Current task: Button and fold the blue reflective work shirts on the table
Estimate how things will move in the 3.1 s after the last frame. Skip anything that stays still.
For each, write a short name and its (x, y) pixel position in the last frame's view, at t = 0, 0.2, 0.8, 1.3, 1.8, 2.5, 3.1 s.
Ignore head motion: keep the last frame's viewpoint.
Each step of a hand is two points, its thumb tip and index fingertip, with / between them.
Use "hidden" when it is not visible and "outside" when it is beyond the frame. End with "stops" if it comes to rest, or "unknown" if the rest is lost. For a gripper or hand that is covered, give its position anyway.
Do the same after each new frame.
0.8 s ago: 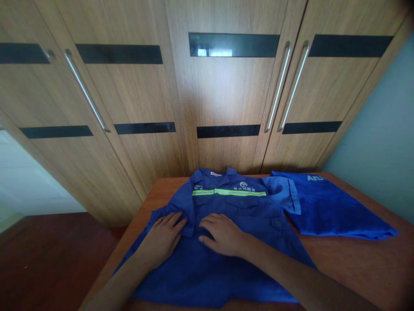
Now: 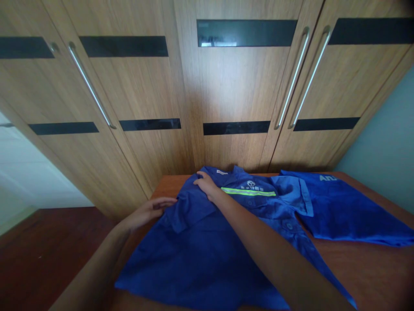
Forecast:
left hand: (168, 214)/(179, 203) (168, 215)/(175, 206) (168, 209)/(170, 209) (160, 213)/(157, 216) (154, 215)/(154, 217) (155, 208)/(156, 209) (160, 223)/(161, 222)
right hand: (194, 183)/(195, 172) (192, 182)/(191, 174) (199, 181)/(190, 172) (198, 176)/(197, 177) (200, 176)/(198, 178) (199, 173)/(197, 174) (197, 184)/(195, 174)

